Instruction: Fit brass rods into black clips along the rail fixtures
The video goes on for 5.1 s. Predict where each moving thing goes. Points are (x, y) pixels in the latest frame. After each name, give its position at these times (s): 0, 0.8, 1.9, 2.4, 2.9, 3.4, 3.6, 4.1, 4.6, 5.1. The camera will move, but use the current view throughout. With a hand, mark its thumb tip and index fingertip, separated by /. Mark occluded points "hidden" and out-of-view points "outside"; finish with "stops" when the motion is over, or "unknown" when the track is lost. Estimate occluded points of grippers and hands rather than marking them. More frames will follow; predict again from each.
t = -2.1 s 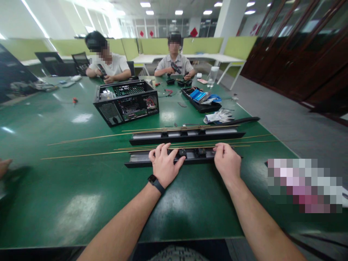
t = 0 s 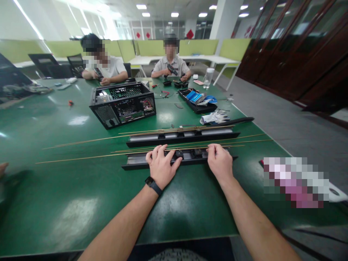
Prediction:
thin brass rod: (147, 152) (144, 152) (156, 152) (160, 152) (165, 152) (172, 152) (173, 151) (180, 150) (186, 150) (194, 150)
right hand: (211, 146)/(208, 147) (212, 147)/(208, 146) (212, 146)/(212, 146) (217, 144)/(216, 146) (220, 144)/(219, 146) (224, 144)/(224, 146) (215, 144)/(216, 147) (216, 145)/(216, 147) (217, 145)/(216, 146) (221, 145)/(221, 146)

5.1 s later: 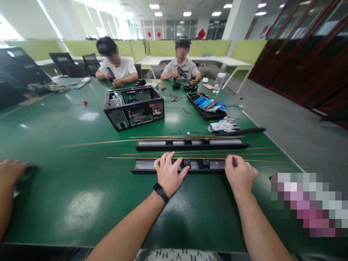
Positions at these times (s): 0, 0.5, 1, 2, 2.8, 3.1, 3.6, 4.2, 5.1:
thin brass rod: (201, 159) (205, 158) (210, 158) (220, 159) (228, 158) (228, 157) (231, 158) stops
right hand: (230, 157)/(230, 158) (226, 157)/(226, 159) (227, 157)/(227, 158) (231, 157)/(233, 158) (238, 156)/(239, 158) (226, 155)/(229, 157) (231, 156)/(235, 159) (232, 156)/(235, 159) (217, 158)/(220, 155)

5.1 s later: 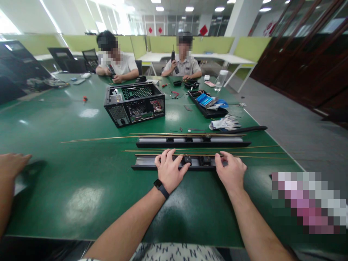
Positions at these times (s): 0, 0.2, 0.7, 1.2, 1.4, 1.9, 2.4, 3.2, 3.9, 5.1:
thin brass rod: (233, 156) (233, 156) (238, 156) (239, 155) (239, 155) (243, 156) (246, 156) (251, 157) (254, 158) (261, 157)
right hand: (217, 155)/(220, 152) (218, 155)/(222, 153) (234, 155)/(235, 155) (216, 156)/(216, 155) (216, 156)/(216, 154) (226, 155)/(227, 155) (232, 155)/(232, 155) (239, 156)/(238, 156) (241, 155)/(243, 157) (256, 154)/(257, 158)

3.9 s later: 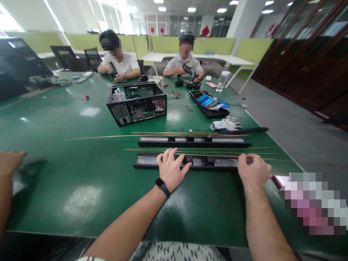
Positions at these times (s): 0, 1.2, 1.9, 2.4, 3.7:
thin brass rod: (257, 159) (264, 158) (270, 159) (272, 160) (277, 161)
right hand: (244, 156)/(245, 158) (259, 155)/(260, 160) (271, 156)/(272, 162) (274, 156)/(273, 161) (282, 157)/(283, 163)

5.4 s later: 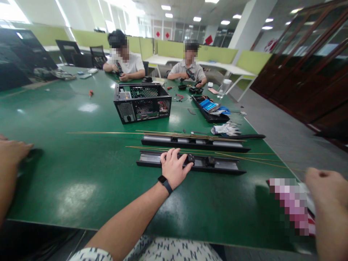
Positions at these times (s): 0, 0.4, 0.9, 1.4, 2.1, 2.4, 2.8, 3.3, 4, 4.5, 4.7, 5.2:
thin brass rod: hidden (275, 155) (235, 148) (208, 145) hidden hidden hidden hidden hidden hidden hidden hidden
left hand: (192, 163)/(188, 157) (192, 163)/(188, 157) (192, 163)/(188, 157) (191, 163)/(188, 157) (191, 163)/(188, 156) (191, 163)/(188, 156) (192, 163)/(188, 156) (195, 166)/(190, 156) (192, 170)/(190, 157) (193, 172)/(188, 159) (193, 174)/(188, 159) (190, 176)/(184, 161)

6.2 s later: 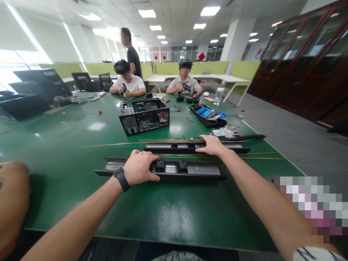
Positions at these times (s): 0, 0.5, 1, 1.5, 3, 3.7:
black rail fixture with clips: (162, 170) (157, 165) (154, 149) (157, 138) (184, 147) (184, 146)
black rail fixture with clips: (196, 148) (197, 149) (200, 153) (197, 166) (196, 179) (197, 172)
bunch of brass rods: (189, 141) (190, 142) (189, 149) (187, 158) (186, 171) (188, 164)
left hand: (160, 179)/(158, 161) (155, 174)/(153, 156) (150, 159)/(146, 146) (156, 149)/(149, 136) (182, 152)/(179, 139) (175, 164)/(171, 154)
right hand: (197, 150)/(199, 136) (196, 151)/(196, 141) (200, 155)/(199, 144) (196, 173)/(197, 158) (195, 185)/(195, 170) (196, 177)/(197, 163)

